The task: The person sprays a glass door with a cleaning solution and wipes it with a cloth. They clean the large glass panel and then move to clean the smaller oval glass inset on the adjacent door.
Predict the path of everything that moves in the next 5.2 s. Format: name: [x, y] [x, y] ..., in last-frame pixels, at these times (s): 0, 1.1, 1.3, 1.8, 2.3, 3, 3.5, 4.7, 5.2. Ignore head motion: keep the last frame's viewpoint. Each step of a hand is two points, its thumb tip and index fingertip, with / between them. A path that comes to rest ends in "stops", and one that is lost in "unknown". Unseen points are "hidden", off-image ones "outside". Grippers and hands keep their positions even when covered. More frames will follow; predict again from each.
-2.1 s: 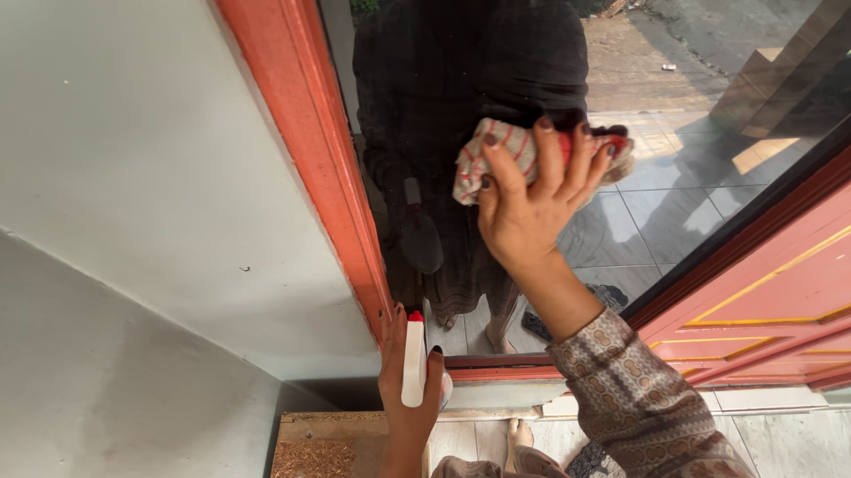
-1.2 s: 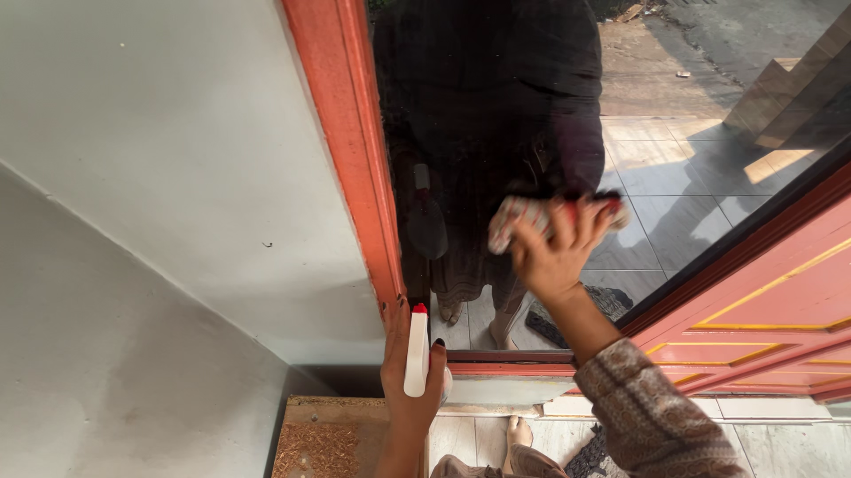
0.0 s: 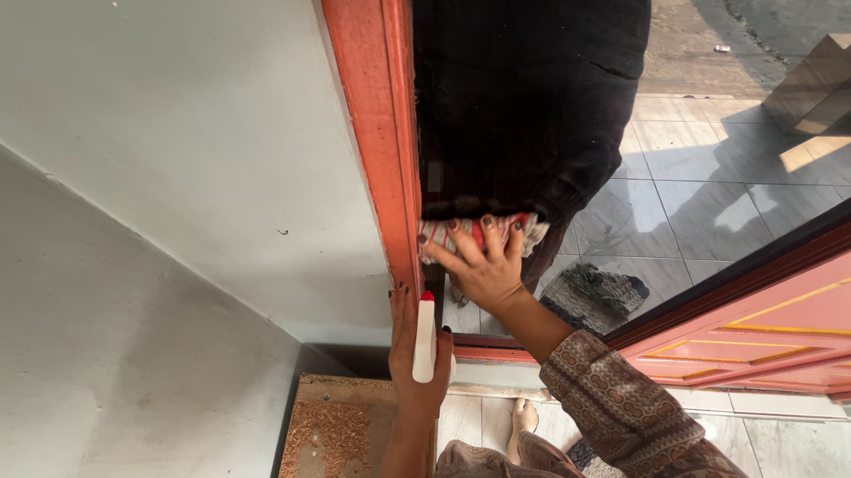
red and white striped cloth: [481, 236] [537, 213] [526, 251] [540, 285] [611, 193] [582, 287] [592, 294] [801, 192] [724, 243]
glass cleaner spray bottle: [431, 352] [448, 339] [451, 342] [465, 346] [477, 344] [510, 341] [522, 350] [612, 323] [606, 320]
left hand: [440, 334]/[408, 291] [456, 325]/[432, 276] [462, 326]/[437, 280] [478, 333]/[458, 284] [488, 332]/[469, 283] [520, 335]/[501, 292] [530, 343]/[513, 304] [644, 290]/[651, 238] [654, 285]/[668, 232]
right hand: [447, 250]/[424, 239] [485, 224]/[474, 210] [492, 265]/[473, 253] [520, 302]/[498, 292] [544, 208]/[546, 191] [556, 294]/[539, 290] [559, 301]/[551, 294] [745, 193]/[781, 164] [678, 242]/[701, 226]

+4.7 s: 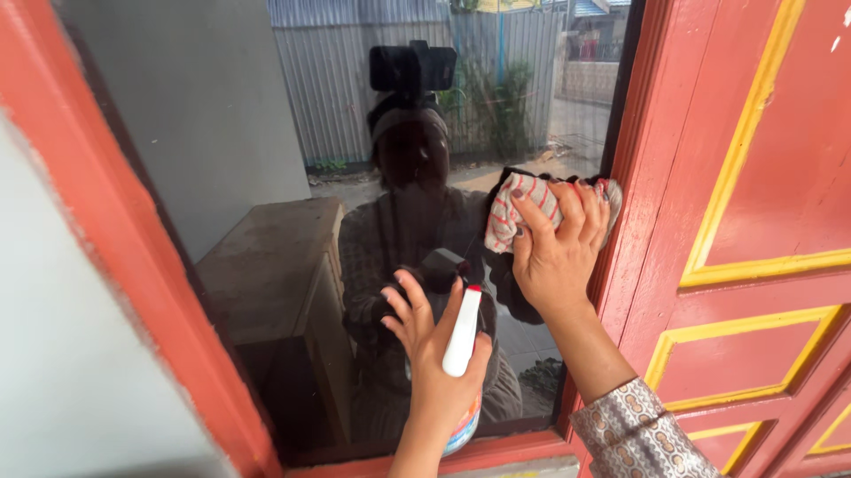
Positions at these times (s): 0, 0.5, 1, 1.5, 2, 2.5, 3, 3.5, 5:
red and white striped cloth: [551, 212] [552, 282] [551, 238] [462, 218] [490, 231] [463, 152] [473, 279] [478, 152] [341, 161]
glass cleaner spray bottle: [460, 378] [458, 379] [432, 358] [410, 363] [385, 340] [348, 344] [308, 349] [302, 344] [239, 394]
left hand: [483, 336]/[462, 281] [487, 328]/[473, 272] [455, 294]/[423, 239] [441, 317]/[394, 267] [393, 269]/[350, 220] [356, 280]/[329, 225] [310, 286]/[252, 232] [297, 288]/[252, 231] [255, 322]/[254, 302]
right hand: [520, 226]/[520, 194] [523, 294]/[523, 270] [525, 245]/[526, 219] [420, 240]/[412, 220] [451, 252]/[444, 229] [418, 177]/[405, 139] [441, 295]/[425, 281] [439, 168]/[426, 135] [300, 189]/[265, 153]

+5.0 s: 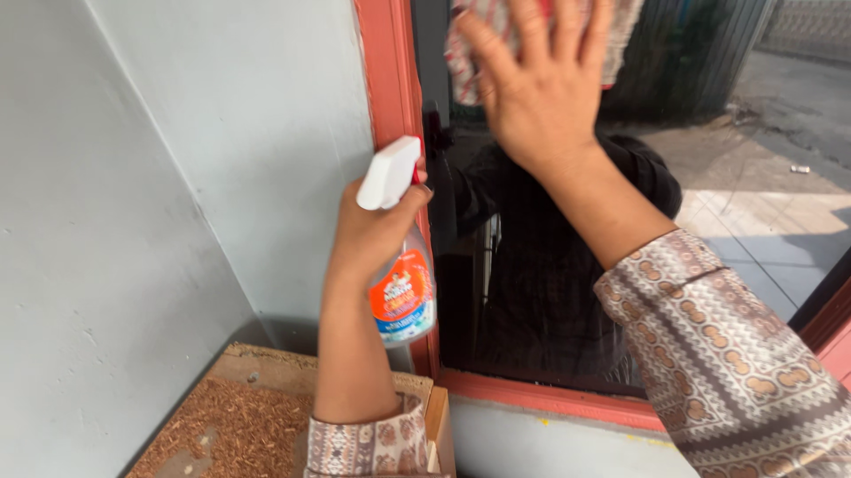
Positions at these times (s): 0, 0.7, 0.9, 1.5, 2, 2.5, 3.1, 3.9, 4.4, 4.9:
red and white striped cloth: [539, 37] [492, 200] [482, 247] [494, 330] [530, 346] [581, 359] [589, 276] [693, 238] [636, 298] [617, 158]
glass cleaner spray bottle: [398, 250] [387, 280] [396, 278] [434, 290] [475, 306] [477, 311] [471, 297] [470, 278] [470, 272] [433, 257]
left hand: [422, 189]/[423, 174] [418, 233]/[429, 199] [425, 237]/[435, 196] [472, 257]/[487, 218] [514, 291]/[541, 253] [517, 299]/[544, 261] [510, 277]/[529, 234] [506, 253]/[521, 217] [507, 239]/[517, 196] [467, 216]/[474, 185]
right hand: [488, 68]/[472, 19] [450, 233]/[437, 210] [460, 278]/[436, 261] [473, 363]/[451, 348] [511, 375]/[498, 368] [567, 381]/[542, 369] [544, 286]/[535, 273] [655, 250]/[661, 222] [595, 302]/[585, 291] [567, 173]/[559, 145]

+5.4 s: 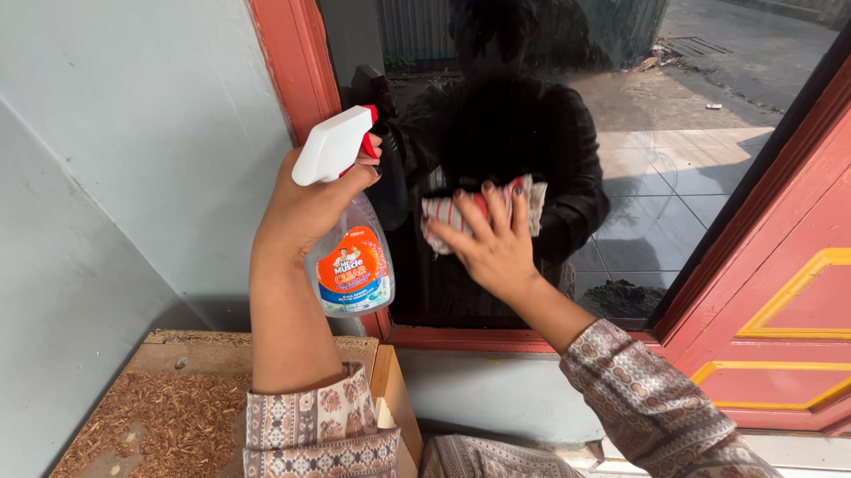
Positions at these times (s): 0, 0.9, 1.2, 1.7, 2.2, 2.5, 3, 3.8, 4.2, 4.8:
red and white striped cloth: [483, 212] [495, 109] [458, 184] [465, 260] [507, 166] [646, 76] [673, 202] [788, 42] [665, 87] [591, 95]
glass cleaner spray bottle: [346, 223] [336, 235] [338, 236] [355, 229] [405, 221] [463, 223] [476, 225] [496, 230] [474, 218] [480, 219]
left hand: [370, 172]/[377, 147] [366, 184]/[373, 159] [365, 183]/[373, 155] [386, 176]/[392, 153] [437, 170]/[447, 130] [493, 173]/[503, 127] [511, 167]/[524, 125] [543, 177]/[550, 132] [514, 158]/[517, 108] [510, 157]/[508, 114]
right hand: [457, 238]/[433, 219] [449, 128]/[432, 103] [422, 212]/[397, 190] [455, 283]/[420, 277] [465, 197]/[446, 170] [599, 101]/[596, 65] [634, 217]/[638, 191] [730, 64]/[761, 2] [608, 125]/[595, 101] [536, 139]/[522, 108]

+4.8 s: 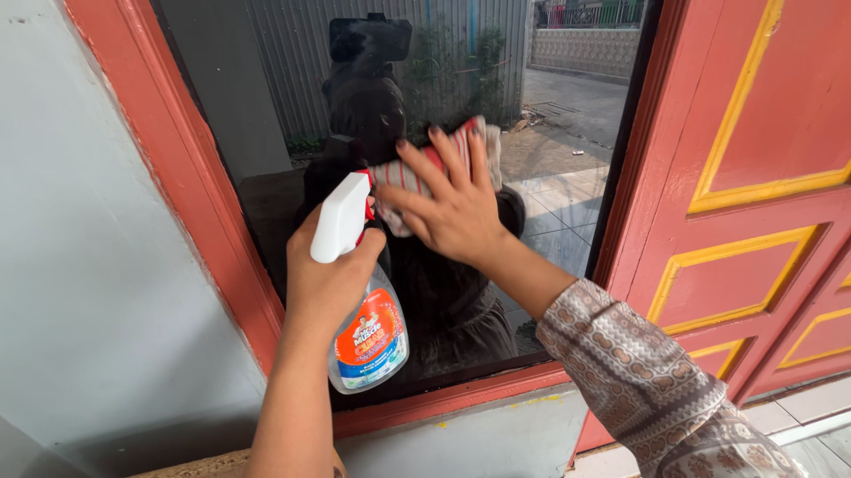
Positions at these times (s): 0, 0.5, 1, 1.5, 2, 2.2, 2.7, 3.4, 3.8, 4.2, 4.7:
red and white striped cloth: [436, 170] [493, 66] [589, 48] [528, 189] [517, 232] [523, 128] [547, 128] [507, 305] [464, 344] [490, 242] [531, 303]
glass cleaner spray bottle: [360, 292] [358, 292] [358, 291] [362, 293] [369, 301] [372, 304] [372, 303] [366, 323] [349, 323] [345, 325] [355, 327]
left hand: [374, 234]/[367, 198] [367, 234]/[362, 200] [369, 233]/[362, 199] [372, 235]/[366, 203] [384, 243]/[379, 211] [387, 248]/[383, 211] [391, 245]/[388, 213] [396, 277]/[391, 246] [380, 275]/[376, 249] [376, 285]/[372, 261] [386, 290]/[386, 261]
right hand: [402, 211]/[383, 188] [457, 89]/[435, 63] [563, 64]/[567, 18] [499, 211]/[490, 187] [485, 252]/[475, 237] [492, 146]/[478, 123] [521, 149]/[511, 118] [481, 319]/[480, 304] [434, 359]/[421, 354] [467, 254]/[455, 245] [518, 307]/[527, 287]

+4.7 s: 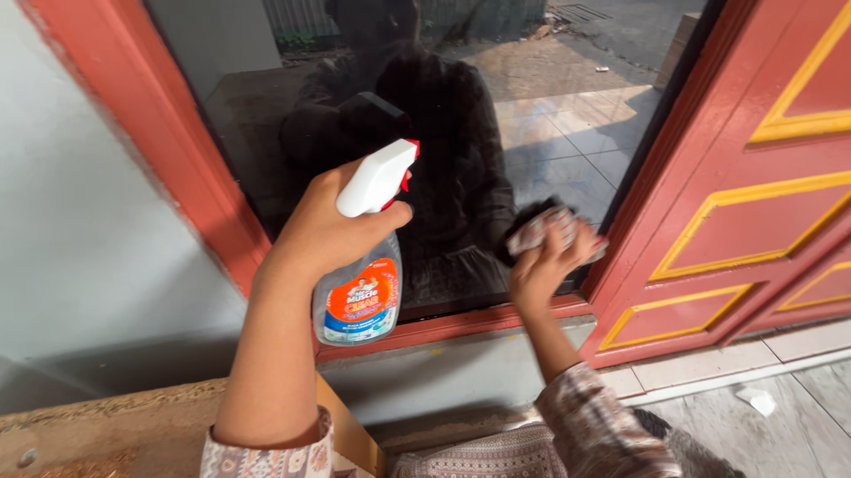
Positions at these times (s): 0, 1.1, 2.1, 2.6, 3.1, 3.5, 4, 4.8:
red and white striped cloth: [556, 239] [496, 280] [506, 223] [443, 253] [538, 181] [469, 153] [447, 236] [433, 99]
glass cleaner spray bottle: [363, 254] [353, 247] [309, 249] [291, 252] [294, 254] [290, 252] [275, 256] [215, 269]
left hand: [401, 213]/[402, 179] [387, 204]/[379, 183] [348, 204]/[345, 177] [326, 201]/[324, 181] [330, 204]/[328, 180] [319, 200]/[313, 189] [304, 200]/[298, 183] [244, 206]/[236, 192]
right hand: [540, 242]/[554, 221] [479, 287]/[501, 267] [460, 232]/[481, 205] [395, 283]/[391, 263] [488, 196]/[499, 173] [401, 176]/[409, 145] [406, 280]/[392, 255] [358, 135]/[360, 98]

